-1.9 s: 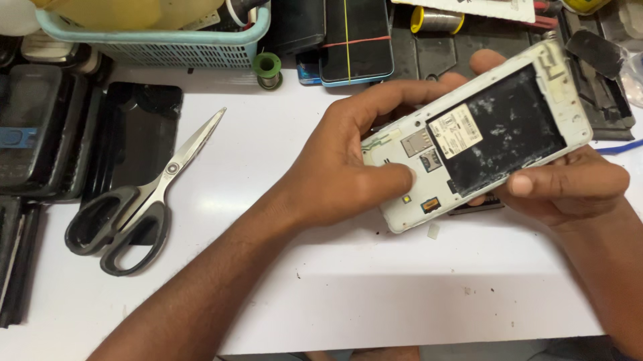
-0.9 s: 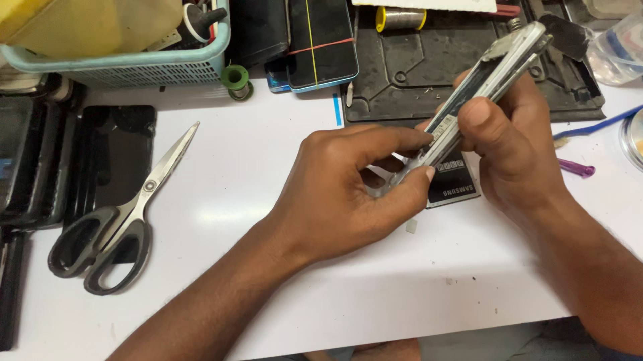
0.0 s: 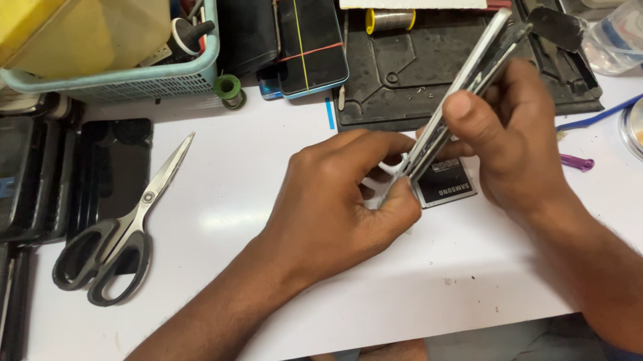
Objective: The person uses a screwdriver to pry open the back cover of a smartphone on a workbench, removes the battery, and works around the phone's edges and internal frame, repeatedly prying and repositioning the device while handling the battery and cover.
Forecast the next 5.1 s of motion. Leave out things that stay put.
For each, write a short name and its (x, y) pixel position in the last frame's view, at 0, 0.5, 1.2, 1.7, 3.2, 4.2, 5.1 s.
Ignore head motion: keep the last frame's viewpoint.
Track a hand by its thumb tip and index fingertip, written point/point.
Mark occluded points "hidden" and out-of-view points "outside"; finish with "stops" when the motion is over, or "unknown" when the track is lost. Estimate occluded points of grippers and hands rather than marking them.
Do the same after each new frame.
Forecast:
white smartphone without back cover: (452, 105) (461, 103) (475, 100) (474, 100) (421, 216) (494, 112) (545, 178)
left hand: (410, 188)/(410, 146) (401, 191)/(408, 153) (422, 173)/(420, 158) (428, 181)/(420, 163) (445, 294)/(436, 156) (384, 156)/(376, 93) (443, 235)/(443, 215)
right hand: (459, 101)/(459, 79) (467, 107)/(477, 67) (452, 130)/(525, 35) (442, 152)/(529, 38) (408, 271)/(467, 193) (545, 126)/(497, 36) (636, 145)/(525, 67)

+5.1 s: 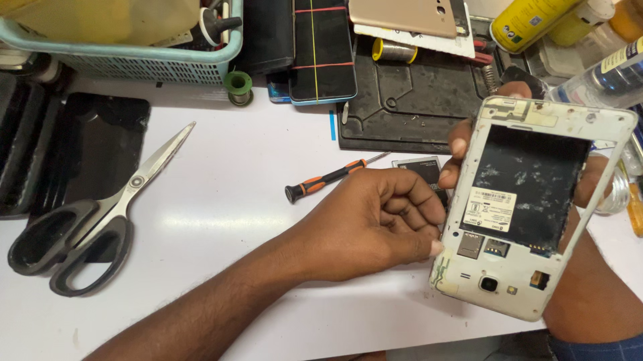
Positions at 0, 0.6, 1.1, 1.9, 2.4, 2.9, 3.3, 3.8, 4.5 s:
white smartphone without back cover: (527, 206) (522, 203) (471, 177) (435, 160) (439, 162) (438, 161) (437, 161) (435, 152) (452, 173)
left hand: (437, 248)/(436, 231) (435, 244)/(434, 225) (431, 192)/(427, 203) (410, 170)/(408, 182) (404, 160)/(409, 185) (405, 160)/(408, 185) (404, 161)/(407, 184) (388, 152)/(397, 176) (439, 184)/(421, 183)
right hand: (598, 187)/(516, 111) (590, 170)/(514, 114) (539, 142)/(460, 90) (473, 126)/(431, 129) (474, 127)/(436, 125) (471, 132)/(436, 129) (469, 132)/(436, 129) (498, 113)/(455, 116) (517, 138)/(419, 120)

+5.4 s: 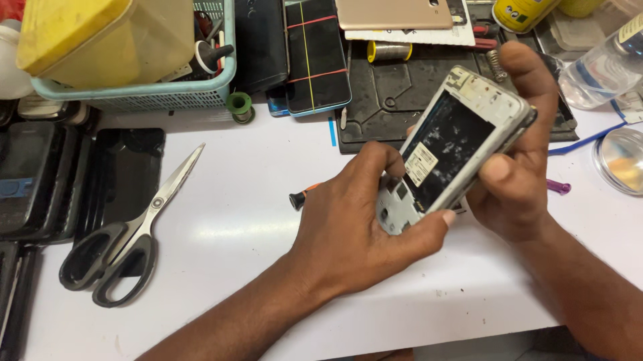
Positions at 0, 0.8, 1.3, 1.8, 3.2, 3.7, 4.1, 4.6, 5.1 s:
white smartphone without back cover: (449, 150) (450, 133) (419, 160) (433, 154) (388, 132) (388, 132) (377, 136) (370, 144) (370, 152)
left hand: (441, 222)/(400, 176) (414, 190)/(404, 174) (439, 229)/(413, 189) (431, 231)/(420, 193) (392, 180)/(393, 140) (363, 144)/(342, 54) (355, 149)/(327, 61) (350, 158)/(322, 78) (351, 155)/(323, 85)
right hand: (493, 169)/(501, 71) (464, 154)/(499, 92) (420, 233)/(479, 137) (438, 218)/(449, 116) (400, 207)/(404, 108) (394, 210)/(396, 116) (388, 216)/(385, 129) (388, 220)/(380, 137) (394, 225)/(379, 141)

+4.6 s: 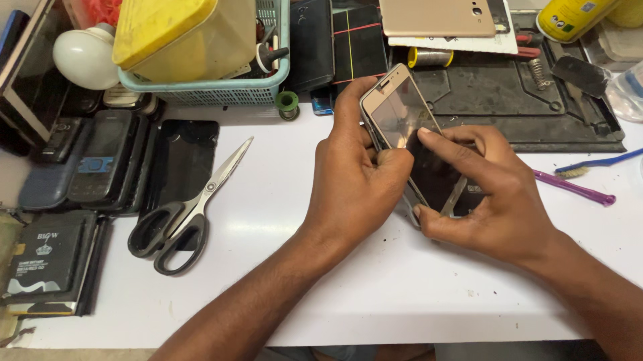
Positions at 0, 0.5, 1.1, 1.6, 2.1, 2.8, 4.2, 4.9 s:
white smartphone without back cover: (412, 142) (412, 150) (413, 142) (420, 152) (418, 152) (446, 146) (333, 207) (361, 252)
left hand: (393, 153)/(370, 79) (394, 151)/(371, 86) (407, 145)/(373, 70) (417, 139)/(384, 62) (413, 146)/(385, 60) (391, 115)/(383, 73) (309, 214)/(311, 204) (327, 297)/(296, 204)
right hand: (424, 217)/(422, 136) (429, 222)/(420, 140) (430, 211)/(421, 133) (446, 203)/(433, 131) (449, 203)/(433, 134) (532, 112)/(435, 134) (435, 232)/(433, 221) (454, 232)/(450, 221)

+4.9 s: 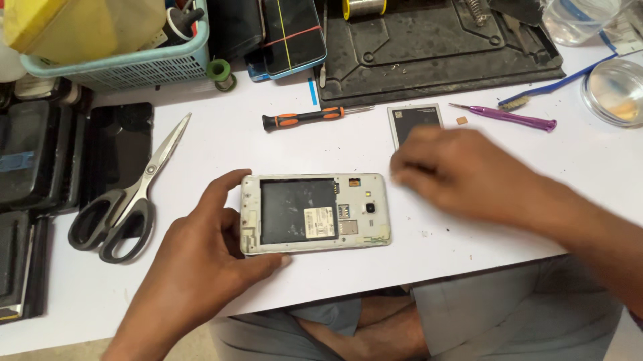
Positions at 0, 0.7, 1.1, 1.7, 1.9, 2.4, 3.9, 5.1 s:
white smartphone without back cover: (315, 213) (334, 193) (338, 190) (336, 194) (336, 194) (336, 194) (340, 175) (335, 172)
black Samsung battery: (416, 123) (416, 123) (416, 123) (416, 123) (416, 123) (410, 131) (478, 123) (478, 123)
purple screwdriver: (504, 116) (504, 116) (504, 116) (504, 116) (504, 116) (504, 116) (478, 176) (428, 153)
left hand: (284, 260)/(244, 175) (317, 244)/(249, 168) (333, 227)/(303, 152) (322, 111)/(313, 91) (325, 127)/(316, 102) (336, 151)/(331, 119) (356, 226)/(357, 123) (343, 219)/(352, 127)
right hand: (400, 177)/(398, 168) (466, 82)/(462, 70) (468, 127)/(468, 117) (454, 47)/(448, 33) (501, 83)/(500, 67) (421, 168)/(420, 139) (501, 182)/(511, 180) (547, 77)/(548, 77)

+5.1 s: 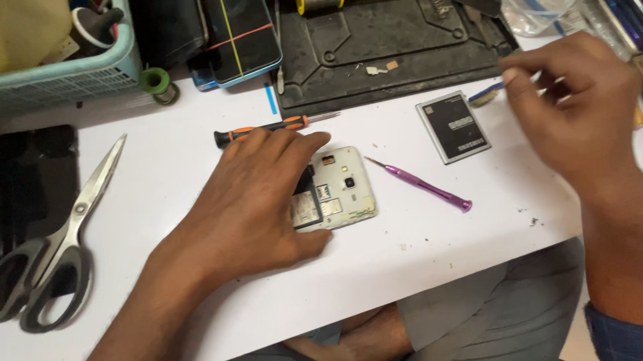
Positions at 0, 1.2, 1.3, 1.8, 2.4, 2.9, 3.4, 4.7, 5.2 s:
white smartphone without back cover: (304, 193) (304, 211) (308, 207) (311, 204) (311, 204) (312, 206) (312, 206) (316, 212) (317, 210)
orange and black screwdriver: (273, 127) (296, 100) (320, 124) (445, 248) (440, 263) (440, 259) (418, 309) (463, 211) (483, 210)
left hand: (318, 242)/(318, 138) (331, 259)/(329, 172) (328, 254)/(323, 176) (334, 255)/(328, 167) (333, 249)/(329, 168) (337, 250)/(330, 168) (339, 246)/(331, 168) (345, 262)/(334, 171) (349, 253)/(340, 176)
right hand: (515, 74)/(516, 74) (331, 108)/(331, 92) (394, 106)/(401, 97) (414, 257)/(407, 232) (406, 263)/(399, 239) (397, 264)/(383, 244) (383, 264)/(385, 260) (423, 210)/(417, 213) (435, 213)/(423, 222)

